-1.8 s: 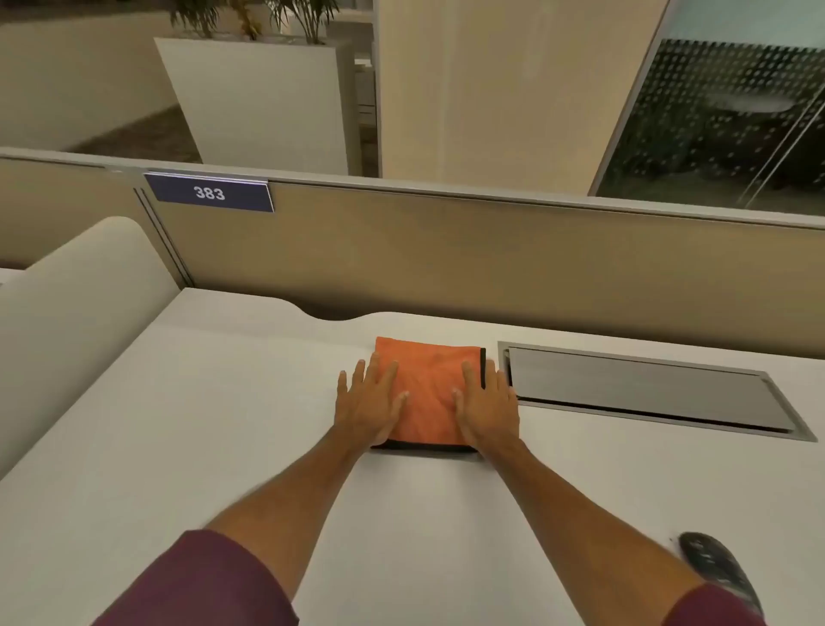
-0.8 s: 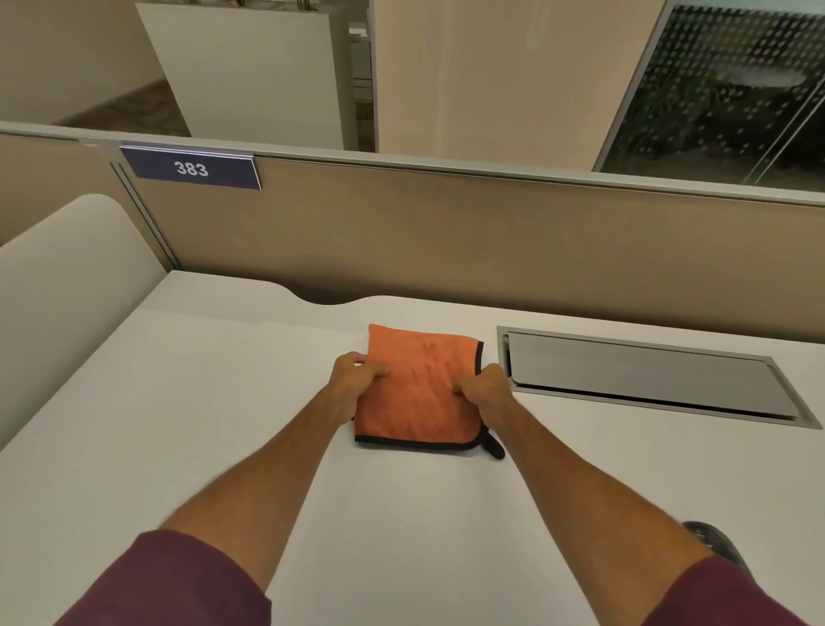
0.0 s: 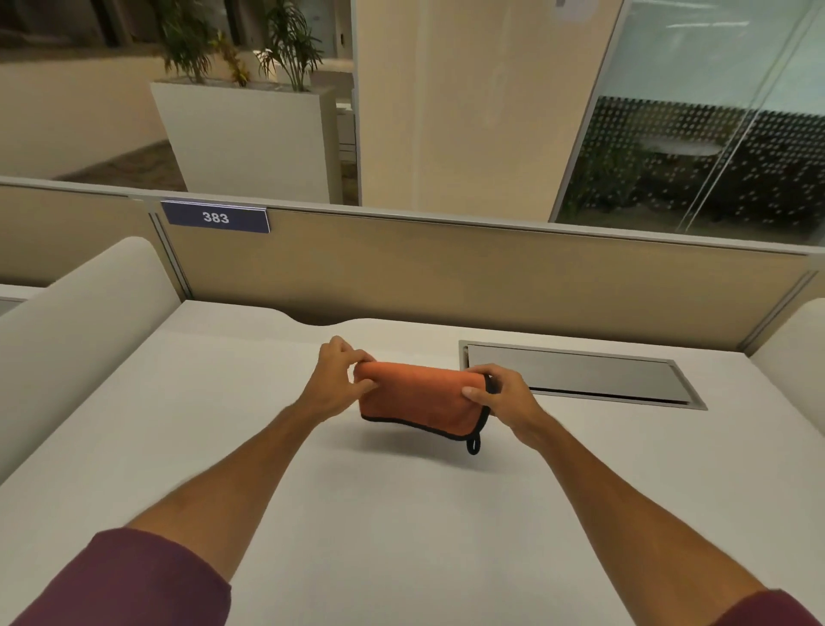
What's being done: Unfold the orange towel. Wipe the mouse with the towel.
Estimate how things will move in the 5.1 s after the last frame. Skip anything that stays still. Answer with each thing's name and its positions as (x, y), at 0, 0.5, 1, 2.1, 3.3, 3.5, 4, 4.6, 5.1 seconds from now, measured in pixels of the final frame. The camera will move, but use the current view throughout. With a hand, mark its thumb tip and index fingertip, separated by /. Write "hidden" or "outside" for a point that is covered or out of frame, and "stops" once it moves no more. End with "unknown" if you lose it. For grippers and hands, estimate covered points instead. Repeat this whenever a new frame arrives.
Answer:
orange towel with black trim: (421, 399) (489, 438) (649, 477) (746, 543) (681, 542) (684, 538) (674, 526) (688, 547) (709, 560)
left hand: (373, 383)/(375, 368) (468, 386)/(469, 385) (636, 409)/(645, 405) (673, 509)/(613, 437) (658, 550)/(610, 468) (658, 550)/(609, 467) (656, 545)/(614, 465) (657, 548)/(611, 466) (656, 551)/(608, 470)
right hand: (463, 390)/(463, 376) (536, 443)/(537, 445) (661, 370)/(581, 403) (705, 438)/(685, 451) (642, 462)/(642, 455) (624, 462)/(625, 455) (611, 456)/(617, 451) (628, 474)/(629, 464) (652, 495)/(638, 472)

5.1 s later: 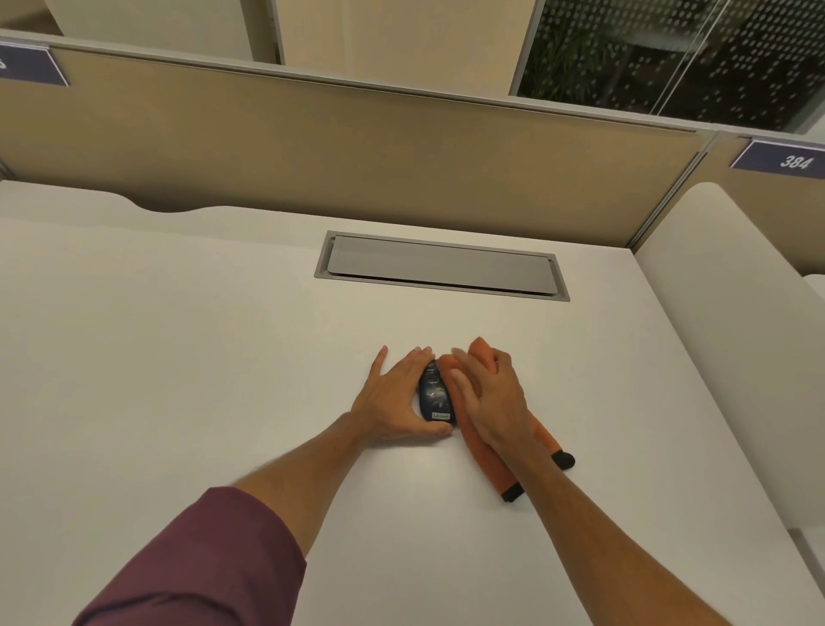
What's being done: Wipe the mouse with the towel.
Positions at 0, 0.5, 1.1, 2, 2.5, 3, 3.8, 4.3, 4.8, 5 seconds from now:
orange towel with black trim: (500, 428) (504, 435) (516, 437) (513, 434) (512, 432) (505, 424) (513, 417) (505, 416) (520, 426) (509, 417)
right hand: (459, 372)/(457, 353) (460, 397)/(457, 372) (465, 426)/(453, 404) (464, 435)/(447, 415) (460, 438)/(443, 416) (455, 429)/(443, 402) (463, 414)/(452, 387) (461, 422)/(442, 396) (472, 417)/(459, 395) (461, 411)/(447, 389)

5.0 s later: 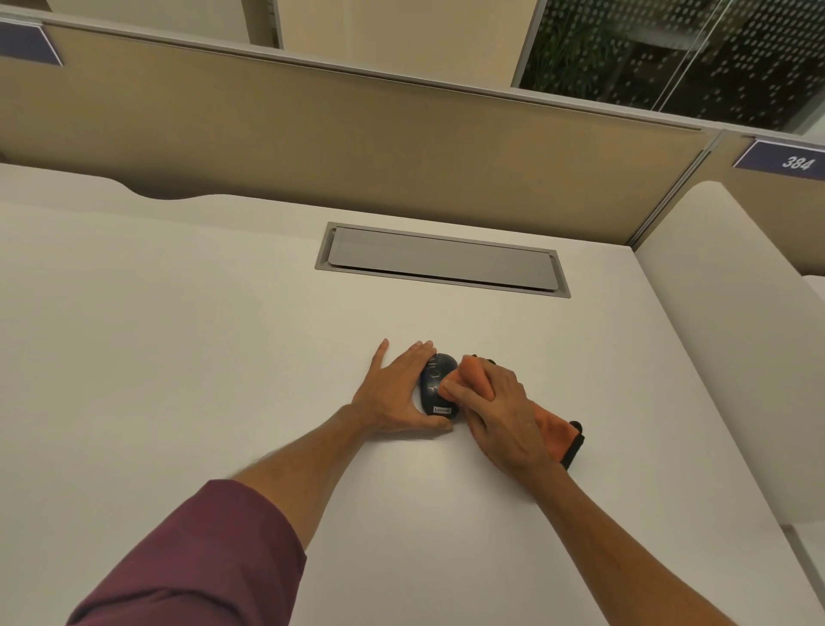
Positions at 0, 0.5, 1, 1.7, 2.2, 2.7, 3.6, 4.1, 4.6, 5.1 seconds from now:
orange towel with black trim: (511, 412) (514, 421) (523, 422) (511, 374) (513, 366) (514, 367) (510, 365) (510, 365) (511, 368) (533, 401)
right hand: (463, 405)/(449, 383) (470, 428)/(451, 399) (471, 374)/(463, 362) (449, 354)/(446, 345) (466, 390)/(452, 357) (458, 389)/(446, 357) (452, 372)/(444, 346) (449, 352)/(443, 346) (451, 356)/(446, 347) (473, 385)/(464, 367)

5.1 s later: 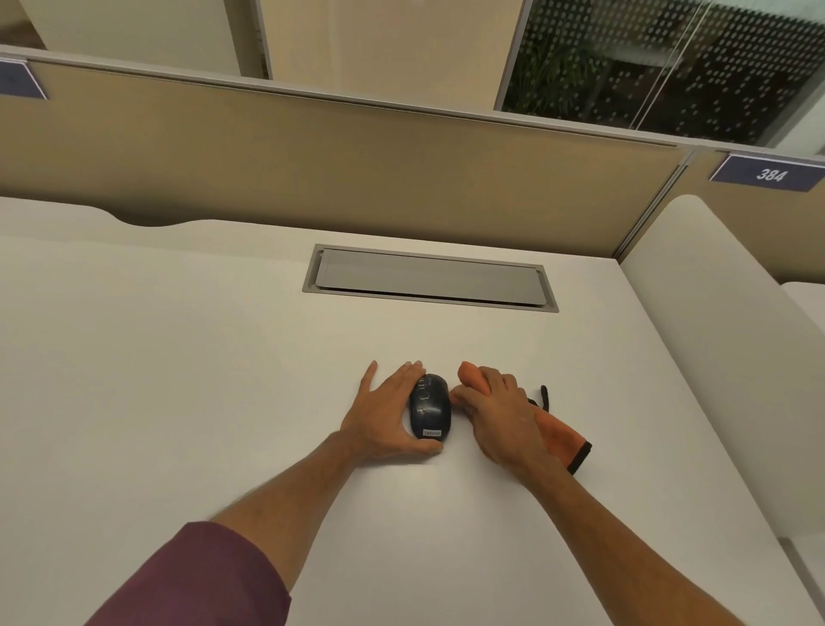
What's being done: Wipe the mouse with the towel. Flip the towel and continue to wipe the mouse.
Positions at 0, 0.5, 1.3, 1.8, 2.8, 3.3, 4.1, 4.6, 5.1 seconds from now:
orange towel with black trim: (523, 419) (509, 421) (523, 443) (431, 416) (332, 370) (333, 386) (369, 417) (388, 434) (382, 428)
left hand: (443, 442)/(425, 367) (444, 443)/(426, 367) (445, 441)/(417, 353) (416, 348)/(418, 350) (348, 345)/(320, 274) (322, 325)/(349, 329) (400, 370)/(390, 349) (436, 396)/(430, 356) (422, 377)/(417, 351)
right hand: (463, 405)/(453, 386) (452, 418)/(440, 398) (499, 404)/(492, 383) (408, 358)/(421, 312) (311, 300)/(343, 305) (413, 318)/(403, 333) (410, 426)/(433, 373) (408, 432)/(426, 373) (410, 431)/(433, 373)

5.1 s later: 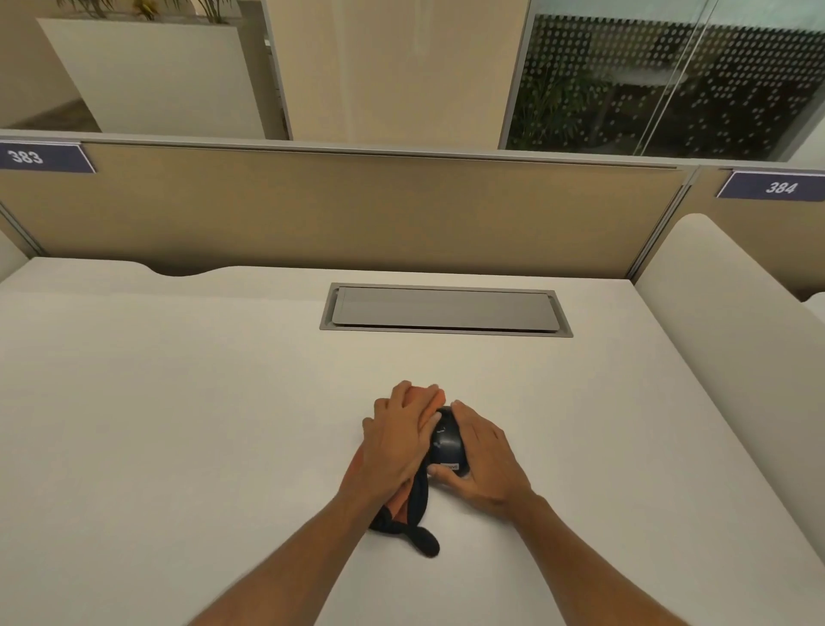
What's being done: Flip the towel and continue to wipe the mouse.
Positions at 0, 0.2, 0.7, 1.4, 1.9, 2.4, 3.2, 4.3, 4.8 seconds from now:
orange towel with black trim: (398, 462) (397, 456) (396, 458) (398, 468) (397, 458) (393, 439) (397, 447) (407, 476) (385, 502)
left hand: (435, 409)/(430, 383) (435, 403)/(431, 382) (431, 406)/(426, 387) (434, 409)/(440, 387) (429, 394)/(430, 383) (439, 386)/(437, 380) (439, 397)/(440, 392) (444, 409)/(452, 396) (435, 463)/(446, 456)

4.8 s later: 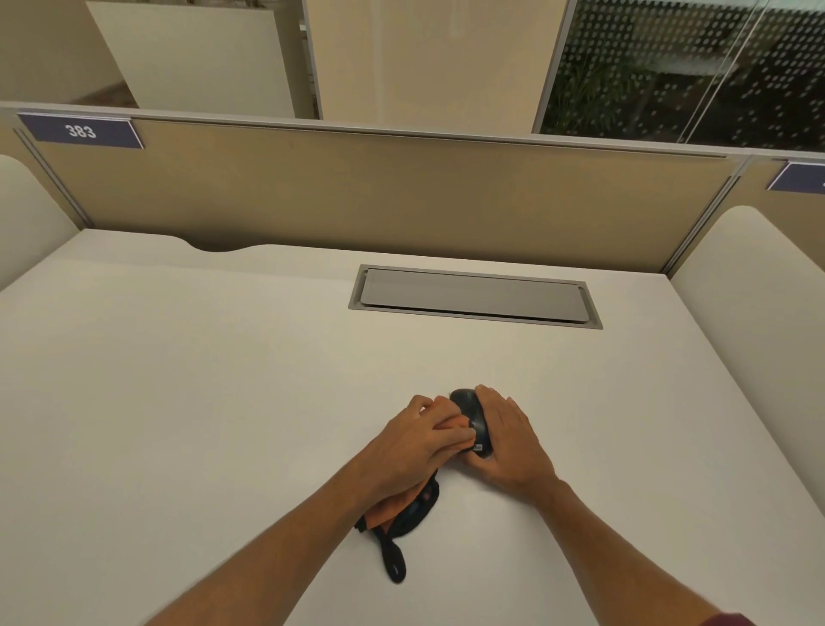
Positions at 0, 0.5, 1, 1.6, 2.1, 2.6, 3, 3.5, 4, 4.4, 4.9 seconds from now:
orange towel with black trim: (410, 475) (398, 482) (425, 449) (408, 486) (419, 461) (427, 456) (414, 471) (424, 427) (429, 422) (422, 406) (391, 397)
left hand: (460, 441)/(470, 435) (446, 433)/(458, 419) (480, 411)/(482, 392) (457, 434)/(469, 417) (474, 434)/(487, 423) (467, 416)/(480, 399) (460, 429)/(475, 414) (460, 377)/(464, 372) (468, 374)/(466, 373) (473, 374)/(472, 371) (452, 378)/(453, 367)

